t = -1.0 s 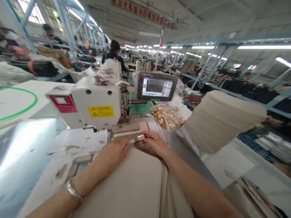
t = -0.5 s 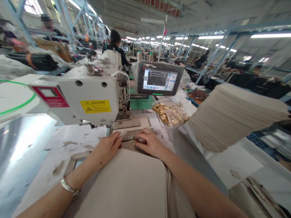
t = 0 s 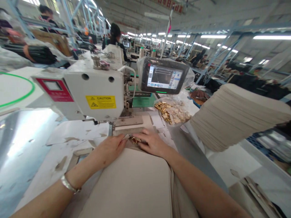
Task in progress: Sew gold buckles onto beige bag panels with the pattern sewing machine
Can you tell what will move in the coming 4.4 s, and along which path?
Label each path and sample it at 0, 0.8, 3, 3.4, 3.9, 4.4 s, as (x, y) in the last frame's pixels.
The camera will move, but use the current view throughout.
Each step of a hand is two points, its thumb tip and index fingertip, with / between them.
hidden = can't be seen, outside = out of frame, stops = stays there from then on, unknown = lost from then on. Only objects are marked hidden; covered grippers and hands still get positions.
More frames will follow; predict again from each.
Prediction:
gold buckle: (135, 140) (137, 142) hidden (141, 139) (142, 124) hidden
narrow beige strap: (128, 137) (131, 143) hidden hidden (134, 126) (132, 126)
beige bag panel: (139, 124) (139, 124) (139, 124) (139, 124) (139, 132) (137, 132)
left hand: (126, 139)/(126, 143) (133, 144)/(134, 144) (132, 147)/(135, 144) (135, 139)/(136, 139) (134, 138)/(129, 127) (133, 139)/(128, 127)

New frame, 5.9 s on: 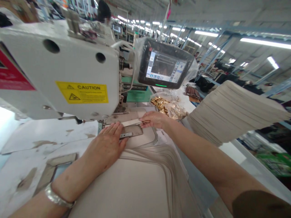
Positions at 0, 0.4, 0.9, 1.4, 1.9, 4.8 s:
narrow beige strap: (130, 123) (130, 124) (133, 123) (127, 125) (126, 125) (138, 122)
beige bag panel: (136, 132) (136, 132) (135, 131) (133, 131) (132, 131) (143, 127)
beige bag panel: (125, 194) (125, 194) (125, 194) (125, 194) (125, 194) (128, 182)
left hand: (125, 138)/(123, 126) (125, 139)/(123, 126) (140, 137)/(140, 126) (118, 140)/(115, 129) (118, 140)/(114, 131) (101, 175)/(118, 167)
right hand: (138, 121)/(143, 119) (137, 122)/(142, 120) (139, 123)/(141, 123) (139, 123)/(142, 124) (139, 124)/(141, 125) (153, 122)/(154, 123)

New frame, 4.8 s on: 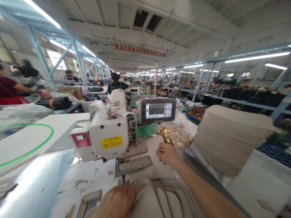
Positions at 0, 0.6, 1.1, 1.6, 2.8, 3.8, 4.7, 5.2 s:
beige bag panel: (139, 209) (145, 212) (175, 188) (151, 161) (139, 162) (138, 161) (140, 164) (140, 164)
left hand: (119, 207)/(132, 202) (134, 196)/(138, 201) (143, 201)/(146, 180) (147, 207)/(145, 185) (141, 196)/(136, 193) (140, 193)/(136, 194) (93, 188)/(90, 199) unknown

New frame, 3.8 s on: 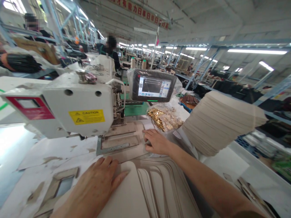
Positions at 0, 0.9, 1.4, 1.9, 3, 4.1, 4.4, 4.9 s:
gold buckle: hidden hidden (154, 121) (141, 141) (139, 143) (136, 135) (138, 134) (139, 134)
left hand: (124, 171)/(119, 171) (64, 168)/(61, 178) unknown

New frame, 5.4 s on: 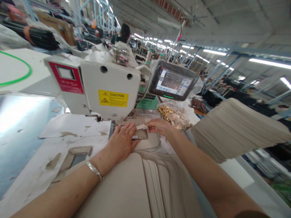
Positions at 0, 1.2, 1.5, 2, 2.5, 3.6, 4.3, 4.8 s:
beige bag panel: (139, 134) (139, 135) (138, 135) (133, 135) (116, 135) (130, 132) (136, 132) (187, 141)
gold buckle: (149, 127) (147, 128) (147, 128) (143, 127) (128, 127) (143, 125) (147, 126) (200, 142)
narrow beige strap: (141, 127) (138, 128) (134, 128) (129, 128) (112, 127) (127, 125) (132, 125) (183, 138)
beige bag panel: (119, 189) (119, 189) (119, 189) (119, 189) (119, 189) (119, 189) (119, 189) (61, 214)
left hand: (137, 139)/(136, 128) (134, 140)/(134, 130) (126, 141)/(124, 131) (121, 139)/(118, 135) (106, 138)/(97, 137) (106, 134)/(102, 140) (92, 157)/(89, 159) (88, 173)/(94, 165)
right hand: (145, 125)/(147, 124) (146, 128)/(148, 130) (146, 128)/(148, 129) (141, 129)/(144, 130) (127, 130)/(128, 130) (142, 126)/(143, 126) (146, 126)/(148, 127) (199, 142)/(201, 145)

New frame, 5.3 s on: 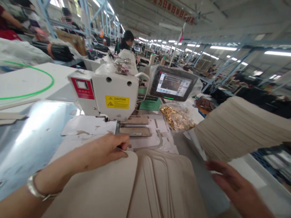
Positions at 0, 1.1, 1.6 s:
beige bag panel: (93, 187) (155, 135) hidden
left hand: (125, 153)/(121, 151) (146, 175)/(148, 154) (141, 167)/(133, 149)
right hand: (211, 174)/(208, 163) (171, 129)/(167, 128) unknown

